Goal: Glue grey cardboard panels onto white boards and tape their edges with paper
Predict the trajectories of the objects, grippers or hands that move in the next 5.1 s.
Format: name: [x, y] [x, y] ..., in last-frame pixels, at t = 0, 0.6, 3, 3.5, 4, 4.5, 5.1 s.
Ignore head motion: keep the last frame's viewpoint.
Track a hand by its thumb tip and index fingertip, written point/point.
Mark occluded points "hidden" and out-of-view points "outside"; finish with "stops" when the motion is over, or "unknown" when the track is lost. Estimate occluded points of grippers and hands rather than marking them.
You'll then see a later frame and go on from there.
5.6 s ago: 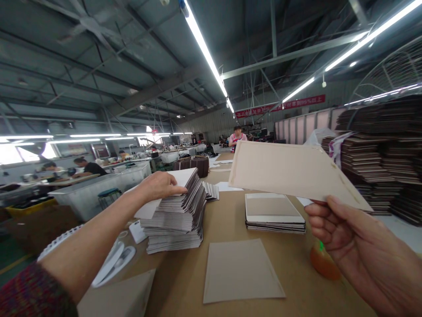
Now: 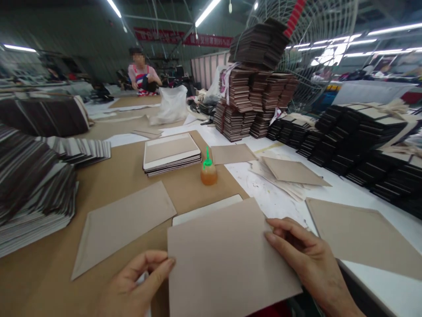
grey cardboard panel: [228, 260] [206, 225] [218, 237] [205, 231] [207, 227] [213, 225] [210, 228]
left hand: [169, 257]/[164, 262] [176, 243]/[175, 249] unknown
right hand: [269, 233]/[266, 224] [249, 213]/[249, 211] [250, 218]/[247, 216] [249, 216]/[246, 217] [248, 215]/[247, 219] [249, 218]/[241, 222] [232, 232]/[225, 221]

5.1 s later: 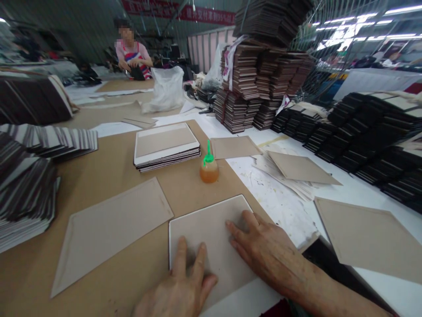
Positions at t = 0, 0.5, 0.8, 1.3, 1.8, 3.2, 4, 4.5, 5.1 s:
glue bottle with green nozzle: [210, 171] [210, 171] [210, 170] [212, 189] [212, 209] [173, 208] [167, 206] [173, 204] [222, 188]
right hand: [237, 239]/[229, 225] [240, 200]/[238, 191] [205, 180]/[214, 161] [216, 199]/[207, 180] [212, 212]/[211, 194] [175, 215]/[179, 203] [170, 210]/[174, 201] [174, 210]/[178, 201] [225, 190]/[223, 184]

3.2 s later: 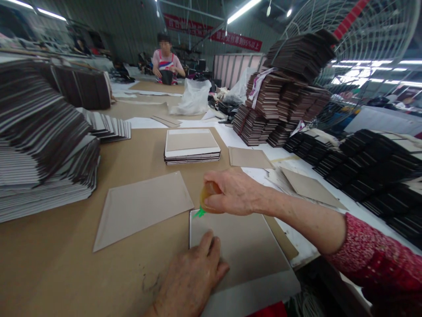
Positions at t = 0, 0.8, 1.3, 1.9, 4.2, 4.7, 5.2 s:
glue bottle with green nozzle: [210, 195] [206, 193] [211, 192] [246, 188] [259, 171] stops
white paper strip: hidden hidden hidden hidden hidden [228, 230] [238, 244]
right hand: [211, 201]/[213, 194] [209, 196]/[209, 191] [213, 197]/[213, 192] [251, 190]/[248, 186] [260, 180]/[266, 172] [250, 239]/[243, 243] [263, 230]/[262, 240]

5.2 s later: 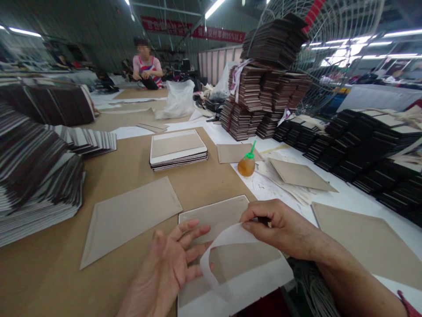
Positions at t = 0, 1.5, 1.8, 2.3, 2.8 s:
white paper strip: [218, 242] [213, 212] stops
left hand: [162, 223]/[199, 221] [188, 215]/[183, 221] [188, 215]/[177, 216] stops
right hand: [243, 224]/[244, 234] [240, 196]/[243, 195] [241, 196]/[245, 190] [239, 197]/[242, 190] [238, 198]/[241, 192]

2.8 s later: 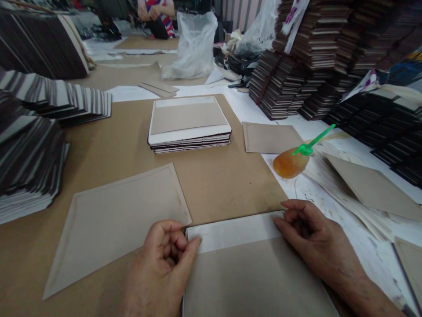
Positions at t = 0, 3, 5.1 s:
grey cardboard panel: [251, 276] [251, 276] [284, 263]
white board with dark backing: [254, 289] [254, 289] [272, 245]
white paper strip: [235, 232] [243, 237] outside
left hand: [198, 236]/[180, 230] [201, 247]/[197, 239] unknown
right hand: [278, 219]/[283, 208] [313, 235]/[300, 234] outside

